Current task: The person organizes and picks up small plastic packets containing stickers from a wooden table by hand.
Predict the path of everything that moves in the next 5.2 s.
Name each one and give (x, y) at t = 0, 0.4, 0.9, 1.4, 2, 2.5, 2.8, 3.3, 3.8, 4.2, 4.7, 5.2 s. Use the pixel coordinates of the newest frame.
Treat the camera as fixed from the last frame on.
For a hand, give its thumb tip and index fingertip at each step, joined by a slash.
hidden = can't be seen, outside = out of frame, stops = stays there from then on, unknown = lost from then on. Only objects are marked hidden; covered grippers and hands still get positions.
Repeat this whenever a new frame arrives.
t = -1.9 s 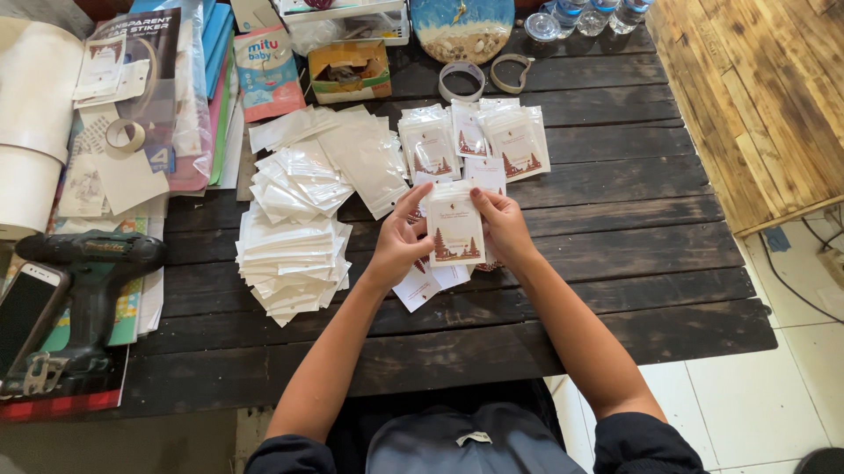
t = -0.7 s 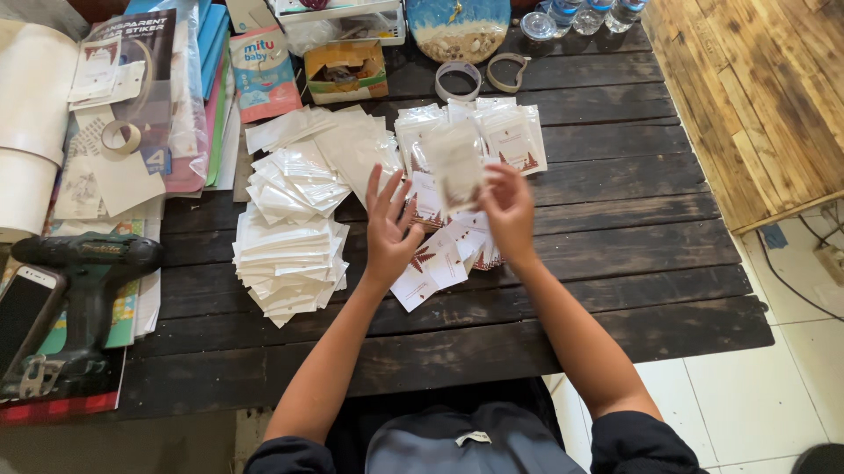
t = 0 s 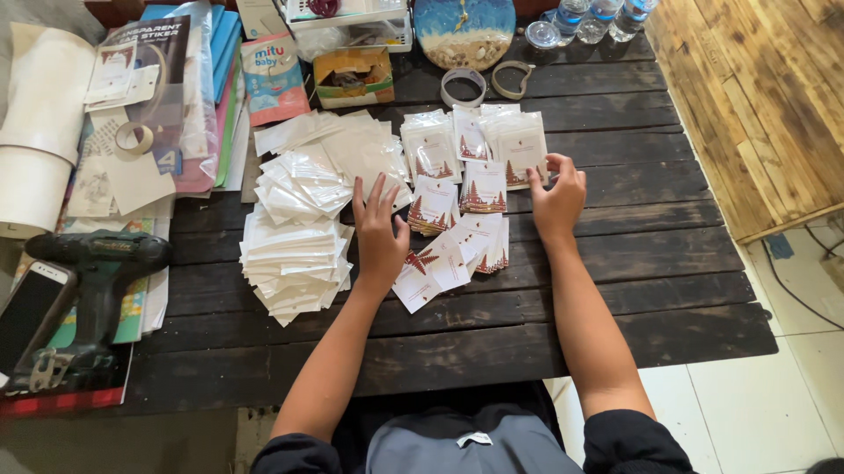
white plastic sleeve: (377, 167) (377, 167) (382, 170) (430, 236) (439, 215) (427, 216) (426, 218) (428, 219) (428, 222) (426, 231) (428, 239) (431, 236)
left hand: (396, 218)/(399, 187) (392, 218)/(393, 196) (355, 200)/(333, 189) (404, 210)/(400, 193) (408, 203)/(398, 192) (447, 238)/(439, 197) (447, 243)/(441, 199) (449, 240)/(442, 205) (451, 244)/(440, 206) (456, 246)/(448, 208) (466, 258)/(465, 224) (464, 259)/(454, 212)
right hand: (528, 172)/(548, 159) (534, 167)/(546, 156) (507, 180)/(510, 165) (491, 190)/(486, 176) (473, 202)/(478, 191) (442, 227)/(446, 210) (446, 222)/(450, 206) (445, 226)/(447, 211) (445, 224)/(449, 210) (443, 228)/(442, 213) (442, 238)/(439, 218) (438, 236)/(439, 218)

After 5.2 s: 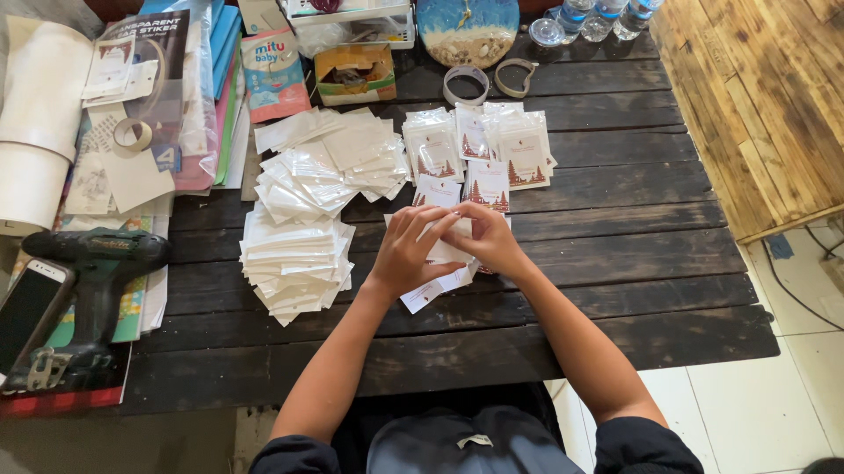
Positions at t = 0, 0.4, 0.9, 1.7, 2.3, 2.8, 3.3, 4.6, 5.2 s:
white plastic sleeve: (434, 237) (436, 238) (435, 239) (422, 219) (421, 220) (421, 219) (422, 221) (433, 229) (433, 236)
tree-print sticker card: (487, 186) (487, 186) (487, 186) (487, 186) (490, 187) (530, 166) (532, 169) (480, 197) (471, 206)
left hand: (466, 260)/(457, 212) (463, 258)/(459, 213) (462, 256)/(459, 220) (444, 230)/(422, 190) (445, 232)/(422, 190) (445, 232)/(423, 191) (445, 232)/(423, 191) (458, 247)/(433, 201) (465, 256)/(440, 213)
right hand: (440, 236)/(441, 218) (441, 234)/(442, 216) (455, 235)/(446, 216) (492, 188)/(522, 191) (503, 186)/(519, 198) (529, 171)/(534, 172) (534, 176)/(538, 165) (511, 182)/(471, 172) (491, 194)/(477, 181)

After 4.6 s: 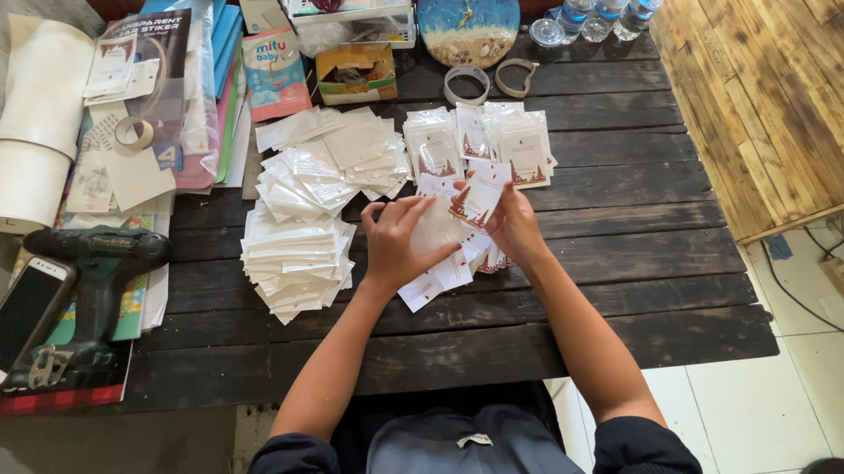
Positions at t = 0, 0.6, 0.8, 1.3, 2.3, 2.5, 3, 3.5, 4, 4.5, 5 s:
white plastic sleeve: (433, 226) (433, 234) (432, 233) (429, 231) (434, 224) (432, 224) (426, 222) (432, 229) (418, 215) (445, 233) (450, 235)
tree-print sticker card: (480, 194) (471, 203) (469, 204) (464, 210) (447, 213) (436, 223) (434, 222) (433, 229) (413, 213) (443, 239) (450, 242)
left hand: (458, 245)/(433, 199) (464, 254)/(440, 211) (464, 252)/(439, 209) (460, 246)/(436, 206) (456, 243)/(429, 194) (457, 241)/(431, 193) (454, 241)/(444, 198) (467, 253)/(459, 209) (443, 224)/(400, 180) (438, 219)/(432, 210) (441, 218)/(439, 220)
right hand: (511, 180)/(471, 170) (491, 192)/(477, 179) (487, 194)/(478, 179) (481, 196)/(476, 188) (462, 220)/(458, 172) (459, 231)/(445, 181) (452, 220)/(451, 189) (443, 233)/(452, 195) (439, 227)/(435, 211) (448, 224)/(451, 212) (445, 219)/(451, 224)

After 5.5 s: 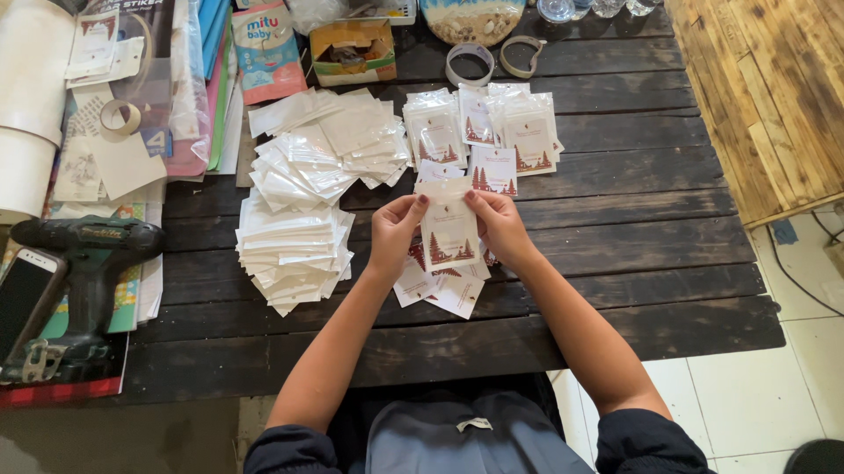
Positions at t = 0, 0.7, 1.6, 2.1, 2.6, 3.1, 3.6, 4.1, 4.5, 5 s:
white plastic sleeve: (448, 225) (451, 226) (441, 196) (445, 190) (447, 186) (462, 199) (477, 163) (540, 144) (529, 137) (527, 140)
tree-print sticker card: (450, 234) (452, 234) (441, 203) (445, 195) (447, 191) (462, 207) (477, 170) (540, 150) (530, 145) (529, 149)
left hand: (426, 196)/(433, 199) (420, 193)/(432, 198) (431, 208)/(419, 172) (439, 220)/(417, 164) (437, 227)/(416, 163) (440, 235)/(444, 172) (437, 219)/(425, 166) (413, 206)/(407, 173) (418, 204)/(419, 176) (397, 193)/(401, 166)
right hand: (466, 190)/(451, 198) (469, 186)/(458, 201) (460, 202)/(457, 168) (462, 215)/(462, 160) (464, 217)/(464, 158) (479, 185)/(487, 183) (487, 182)/(497, 162) (552, 166)/(563, 136) (535, 162)/(549, 134) (536, 163)/(543, 140)

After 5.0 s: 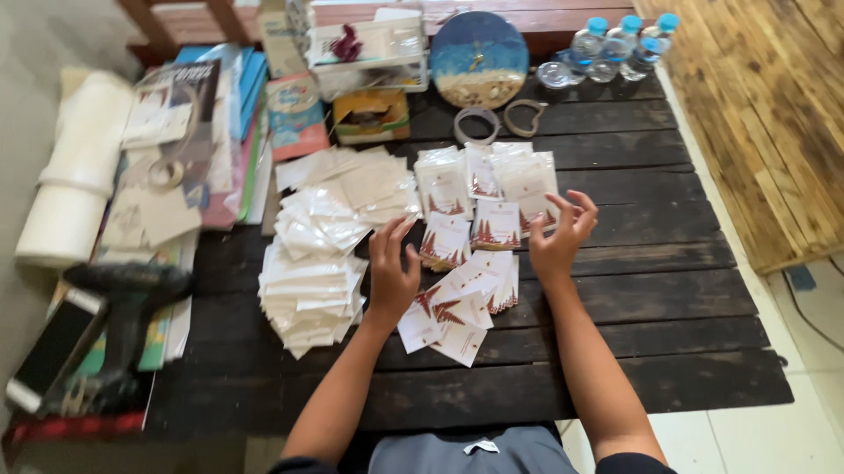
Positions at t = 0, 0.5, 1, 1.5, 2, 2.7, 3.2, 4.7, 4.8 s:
white plastic sleeve: (306, 169) (306, 169) (336, 183) (348, 204) (412, 268) (442, 246) (443, 266) (435, 274) (430, 269)
left hand: (409, 246)/(413, 222) (351, 177)/(325, 138) (349, 168)/(353, 169) (370, 201)/(375, 206) (434, 260)/(443, 246) (411, 251)/(397, 232) (454, 285)/(453, 267) (466, 293)/(446, 246) (460, 285)/(443, 242)
right hand: (539, 218)/(545, 198) (539, 220)/(544, 200) (543, 220)/(545, 198) (541, 227)/(542, 202) (495, 252)/(495, 241) (485, 247)/(487, 236) (474, 258)/(466, 264) (469, 262)/(459, 269) (466, 263)/(461, 244)

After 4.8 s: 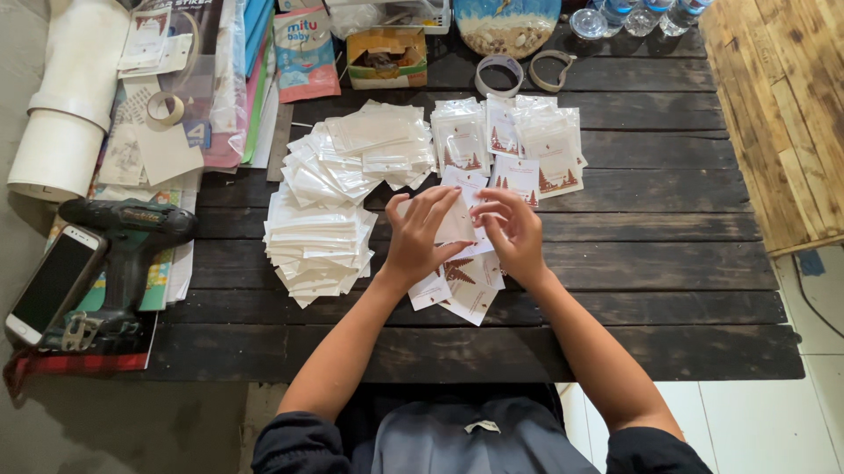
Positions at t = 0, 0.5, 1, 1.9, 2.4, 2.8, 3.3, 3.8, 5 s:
tree-print sticker card: (514, 179) (514, 179) (514, 179) (514, 179) (514, 179) (514, 179) (540, 180) (580, 161) (511, 194)
left hand: (473, 240)/(460, 191) (476, 244)/(475, 210) (475, 241)/(473, 213) (477, 247)/(464, 201) (475, 238)/(459, 198) stops
right hand: (482, 215)/(479, 194) (470, 225)/(479, 196) (468, 219)/(478, 214) (480, 220)/(459, 224) (491, 207)/(482, 203) (528, 184)/(551, 197) (542, 178)/(557, 191) (603, 176)/(597, 162) (526, 207)/(509, 175)

